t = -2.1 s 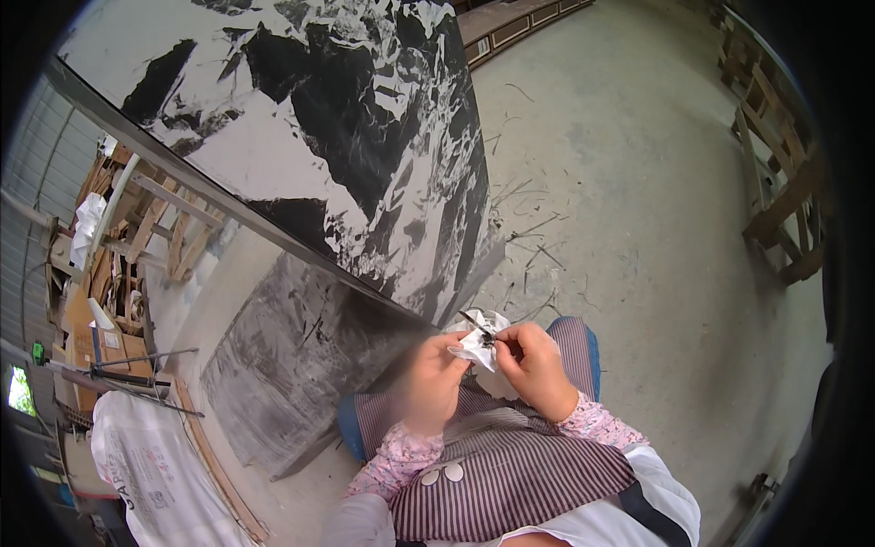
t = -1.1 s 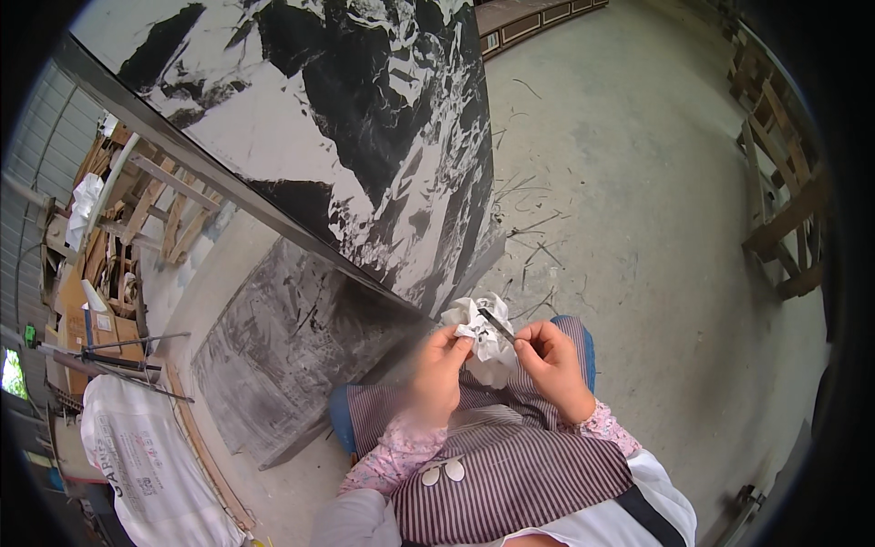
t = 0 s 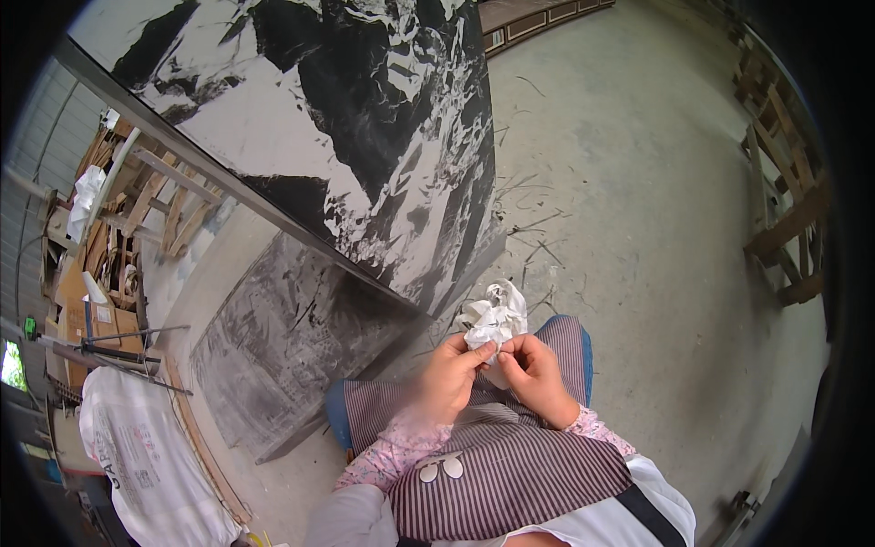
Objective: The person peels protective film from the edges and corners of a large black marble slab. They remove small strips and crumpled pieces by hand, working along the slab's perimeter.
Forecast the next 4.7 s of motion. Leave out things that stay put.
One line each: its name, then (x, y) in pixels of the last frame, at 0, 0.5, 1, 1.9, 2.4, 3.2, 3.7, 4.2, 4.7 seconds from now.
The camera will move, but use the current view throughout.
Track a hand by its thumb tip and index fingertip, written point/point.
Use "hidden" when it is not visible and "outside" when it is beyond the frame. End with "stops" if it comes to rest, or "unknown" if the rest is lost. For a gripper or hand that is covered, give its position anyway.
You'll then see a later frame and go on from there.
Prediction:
stained white cloth: (495, 317) (486, 330) (506, 331) (490, 335) (499, 315) (511, 331) (518, 336) (521, 332) (493, 330)
thin metal scraper blade: (498, 347) (502, 362) (513, 353) (532, 338) (535, 335) (503, 344) (500, 348) (495, 354) (527, 372)
left hand: (488, 342)/(490, 333) (470, 329)/(474, 316) (464, 356)/(469, 321) (453, 346)/(449, 321) (452, 330)/(442, 303) (491, 364)/(501, 352) (491, 368)/(507, 347) (501, 361)/(503, 353) (456, 350)/(472, 333)
right hand: (498, 356)/(501, 355) (510, 369)/(513, 366) (516, 352)/(517, 347) (541, 356)/(542, 352) (540, 352)/(542, 349) (520, 359)/(519, 356) (516, 364)/(518, 361) (516, 370)/(520, 365) (545, 385)/(549, 382)

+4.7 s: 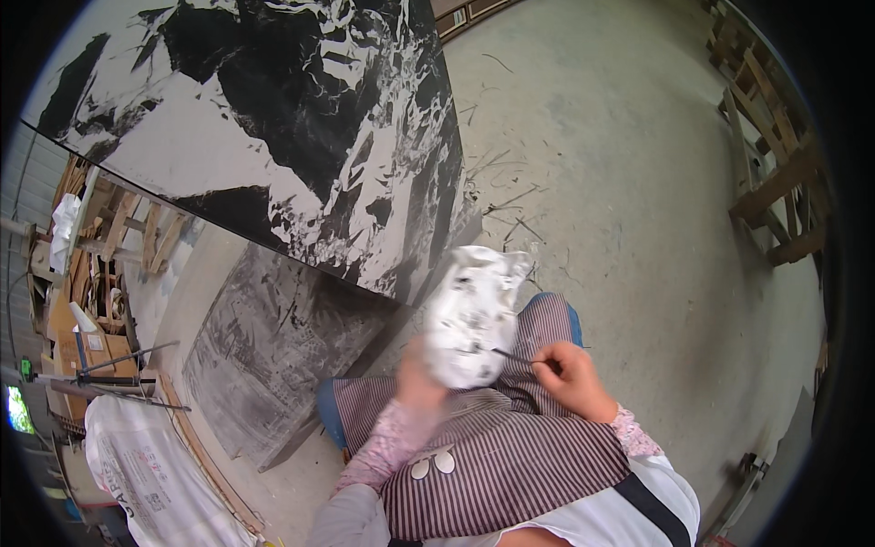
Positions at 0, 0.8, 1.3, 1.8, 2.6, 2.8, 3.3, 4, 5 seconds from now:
stained white cloth: (472, 317) (476, 344) (471, 339) (479, 338) (323, 379) (244, 384) (234, 388) stops
thin metal scraper blade: (513, 357) (482, 341) (492, 343) (484, 359) (472, 380) (477, 358) (410, 256) hidden hidden
left hand: (438, 339)/(453, 321) (448, 351)/(461, 335) (453, 357)/(460, 331) (468, 361)/(473, 340) (306, 392)/(315, 379) (264, 397)/(261, 393) (242, 325)/(233, 317) unknown
right hand: (533, 368)/(537, 365) (515, 346)/(512, 334) (511, 354)/(513, 348) (486, 365)/(492, 362) (492, 381)/(493, 380) (495, 359)/(496, 355) (447, 251)/(451, 247) unknown

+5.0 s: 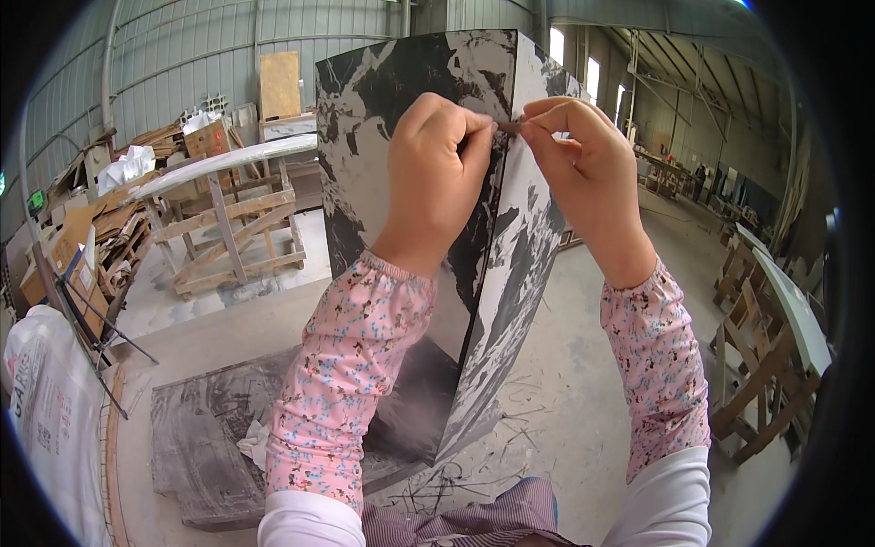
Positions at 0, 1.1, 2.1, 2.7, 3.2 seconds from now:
thin metal scraper blade: (506, 127) (493, 249) (481, 310) (471, 355) (461, 392)
left hand: (485, 126)/(478, 133) (472, 247)/(474, 242) (462, 308)/(463, 302) (454, 355)/(456, 344) (446, 392)/(449, 383)
right hand: (530, 128)/(534, 124) (515, 254)/(519, 254) (497, 319)/(501, 316) (483, 364)/(487, 361) (471, 401)/(473, 397)

